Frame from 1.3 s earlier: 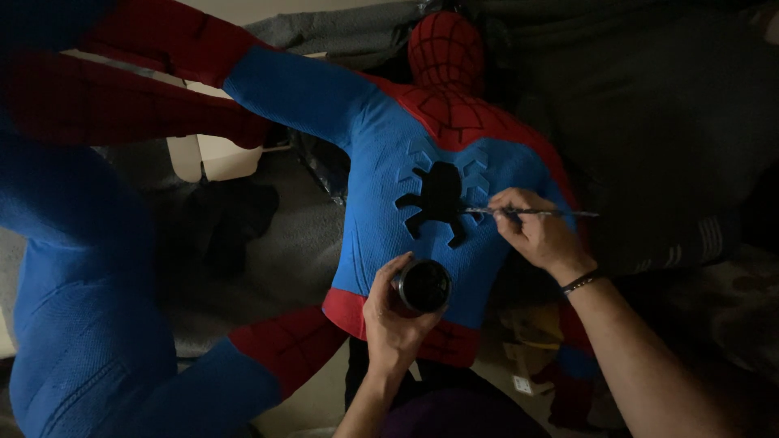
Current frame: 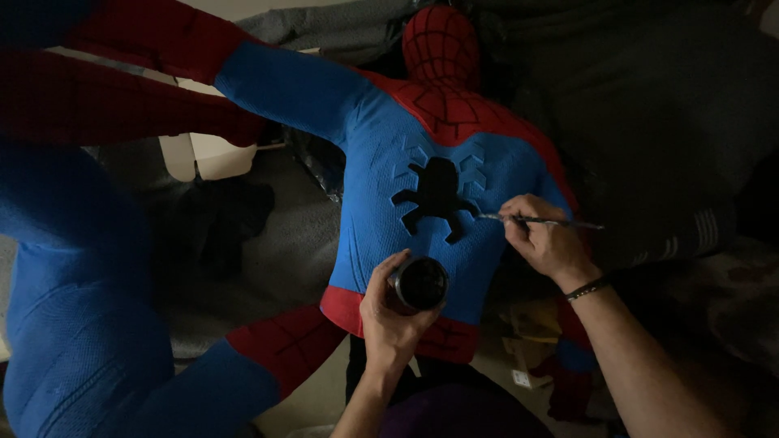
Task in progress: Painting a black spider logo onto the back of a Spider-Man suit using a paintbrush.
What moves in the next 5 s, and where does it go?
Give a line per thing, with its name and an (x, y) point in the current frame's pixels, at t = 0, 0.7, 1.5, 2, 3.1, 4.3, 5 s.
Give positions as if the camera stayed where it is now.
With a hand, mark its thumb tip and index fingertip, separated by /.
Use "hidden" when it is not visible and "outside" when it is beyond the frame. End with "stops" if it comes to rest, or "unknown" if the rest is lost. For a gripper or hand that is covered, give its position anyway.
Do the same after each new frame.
thin paintbrush: (540, 220) (542, 225) (541, 226) (538, 225) (522, 206) (528, 201) (534, 228)
right hand: (503, 219)/(507, 215) (506, 219)/(509, 216) (510, 222)/(514, 219) (505, 216)/(507, 213) (495, 200)/(497, 194) (498, 197)/(499, 194) (497, 221)/(500, 216)

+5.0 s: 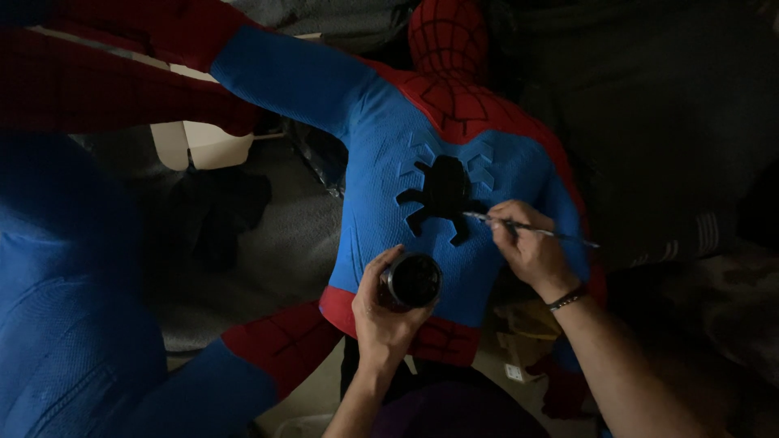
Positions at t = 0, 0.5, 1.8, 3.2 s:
thin paintbrush: (531, 229) (528, 229) (559, 199) (556, 206)
right hand: (494, 221)/(496, 216) (492, 221)/(494, 216) (523, 187)/(522, 185) (525, 196)/(527, 191)

